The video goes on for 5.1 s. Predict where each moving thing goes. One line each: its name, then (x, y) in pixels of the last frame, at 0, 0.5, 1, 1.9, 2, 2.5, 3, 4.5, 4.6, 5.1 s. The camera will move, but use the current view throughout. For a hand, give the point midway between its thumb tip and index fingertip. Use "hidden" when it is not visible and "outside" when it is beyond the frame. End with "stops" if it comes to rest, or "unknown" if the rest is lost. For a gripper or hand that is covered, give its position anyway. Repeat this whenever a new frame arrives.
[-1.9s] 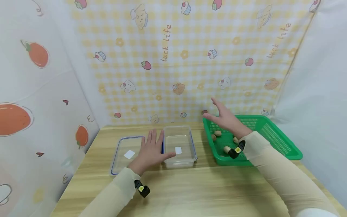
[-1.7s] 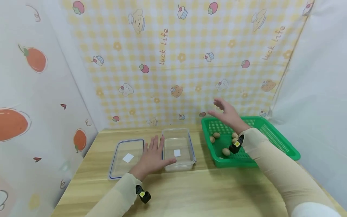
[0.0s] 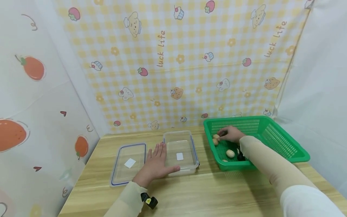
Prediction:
light brown walnut: (216, 137) (217, 133) (212, 121) (186, 121) (184, 122) (173, 131) (168, 137) (169, 143) stops
right hand: (216, 138) (216, 133) (212, 122) (186, 121) (183, 122) (171, 131) (168, 137) (167, 143) (167, 142) (171, 129)

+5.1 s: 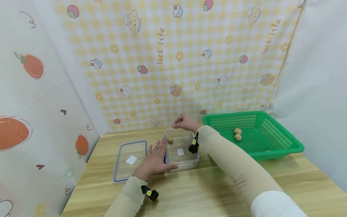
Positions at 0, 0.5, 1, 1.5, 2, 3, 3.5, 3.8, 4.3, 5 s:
light brown walnut: (215, 137) (215, 137) (215, 137) (215, 137) (215, 138) (215, 127) (212, 118) (208, 115) (195, 115) (180, 116)
right hand: (171, 126) (192, 115) (209, 118) (212, 127) (212, 136) (213, 128) (210, 119) (207, 116) (194, 115) (178, 116)

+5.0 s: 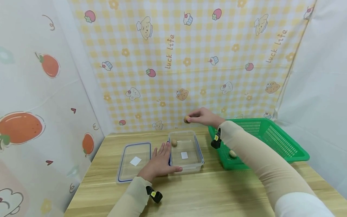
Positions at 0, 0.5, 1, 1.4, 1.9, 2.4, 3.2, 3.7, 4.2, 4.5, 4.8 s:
light brown walnut: (187, 119) (180, 126) (175, 131) (174, 139) (175, 146) stops
right hand: (185, 119) (178, 125) (171, 132) (172, 139) (173, 147) (172, 149) (174, 138) (201, 115) (223, 112) (233, 117) (238, 123)

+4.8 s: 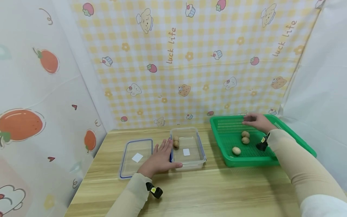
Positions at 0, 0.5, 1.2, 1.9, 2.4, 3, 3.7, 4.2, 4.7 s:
light brown walnut: (245, 134) (245, 134) (245, 134) (243, 121) (232, 119) (209, 123) (186, 137) (179, 145) (178, 151)
right hand: (242, 120) (244, 128) (244, 133) (241, 121) (229, 119) (206, 122) (182, 136) (176, 145) (174, 151)

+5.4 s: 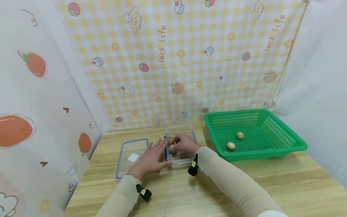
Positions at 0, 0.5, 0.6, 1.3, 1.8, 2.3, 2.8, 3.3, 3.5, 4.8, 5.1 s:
light brown walnut: hidden hidden hidden hidden hidden hidden (224, 150) (223, 140) (221, 136) (191, 131) (184, 138)
right hand: (170, 146) (186, 122) (190, 120) (215, 137) (219, 147) (223, 153) (222, 152) (221, 141) (219, 136) (190, 130) (182, 137)

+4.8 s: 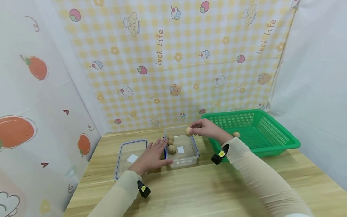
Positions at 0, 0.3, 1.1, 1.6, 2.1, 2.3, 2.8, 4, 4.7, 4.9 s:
light brown walnut: (189, 131) (182, 138) (172, 153) stops
right hand: (188, 130) (180, 137) (171, 154) (172, 157) (172, 155) (171, 153) (187, 126) (229, 117) (234, 129) (234, 131)

